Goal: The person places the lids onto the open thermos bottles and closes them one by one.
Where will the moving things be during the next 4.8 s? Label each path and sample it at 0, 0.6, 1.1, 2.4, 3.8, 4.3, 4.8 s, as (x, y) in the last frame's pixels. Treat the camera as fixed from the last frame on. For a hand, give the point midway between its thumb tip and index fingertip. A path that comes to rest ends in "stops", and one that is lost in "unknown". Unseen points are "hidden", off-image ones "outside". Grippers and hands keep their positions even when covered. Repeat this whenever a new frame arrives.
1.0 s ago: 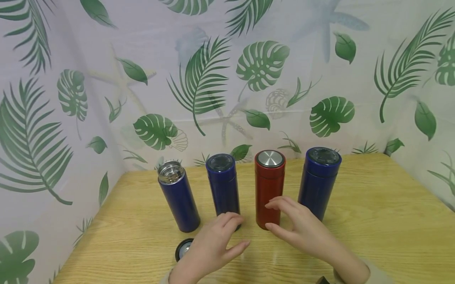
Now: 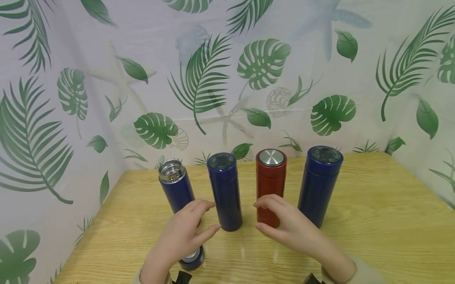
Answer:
blue thermos lid with black top: (191, 258) (191, 258) (191, 258) (191, 258) (191, 258) (184, 254) (187, 248)
left hand: (226, 210) (223, 209) (219, 208) (178, 194) unknown
right hand: (259, 209) (238, 204) (224, 196) (198, 202) (194, 241) (195, 245) (197, 239)

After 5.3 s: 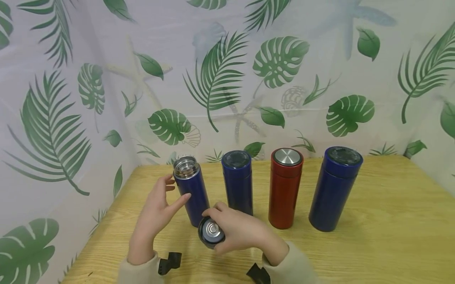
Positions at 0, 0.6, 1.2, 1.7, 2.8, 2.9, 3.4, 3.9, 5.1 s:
blue thermos bottle: (193, 194) (194, 193) (197, 206) (210, 224) (226, 238) (227, 238) (227, 239) (227, 240) (226, 244)
blue thermos lid with black top: (213, 231) (226, 222) (236, 205) (241, 198) (245, 200) (245, 199) (239, 196) (230, 197) (220, 205)
left hand: (193, 180) (198, 179) (203, 190) (215, 202) (233, 210) (233, 208) (233, 206) stops
right hand: (218, 224) (229, 215) (238, 200) (241, 193) (243, 193) (243, 193) (238, 189) (230, 193) (222, 206)

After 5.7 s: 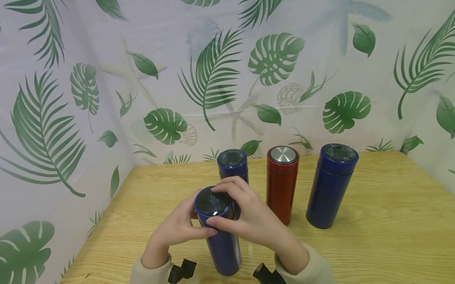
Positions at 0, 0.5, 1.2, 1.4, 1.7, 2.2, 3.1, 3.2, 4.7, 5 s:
right hand: (218, 201) (219, 191) (216, 198) (215, 198) (222, 192) (219, 194) (220, 194) (221, 194) (218, 193) (214, 199)

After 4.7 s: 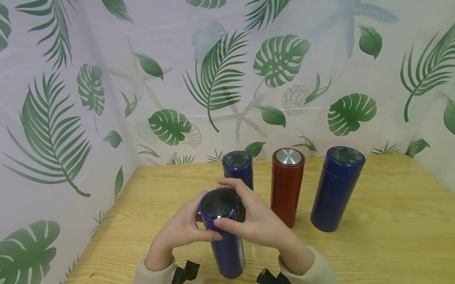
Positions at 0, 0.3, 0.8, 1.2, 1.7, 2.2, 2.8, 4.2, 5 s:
blue thermos bottle: (226, 243) (225, 244) (227, 244) (227, 243) (227, 245) (228, 245) (229, 245) (226, 231) (203, 206)
blue thermos lid with black top: (219, 207) (217, 208) (220, 207) (220, 207) (220, 208) (221, 208) (223, 208) (220, 198) (195, 176)
left hand: (231, 210) (228, 210) (231, 209) (231, 210) (232, 210) (231, 210) (234, 211) (232, 199) (208, 179)
right hand: (224, 195) (219, 201) (220, 200) (224, 198) (222, 199) (222, 201) (225, 201) (239, 189) (243, 185)

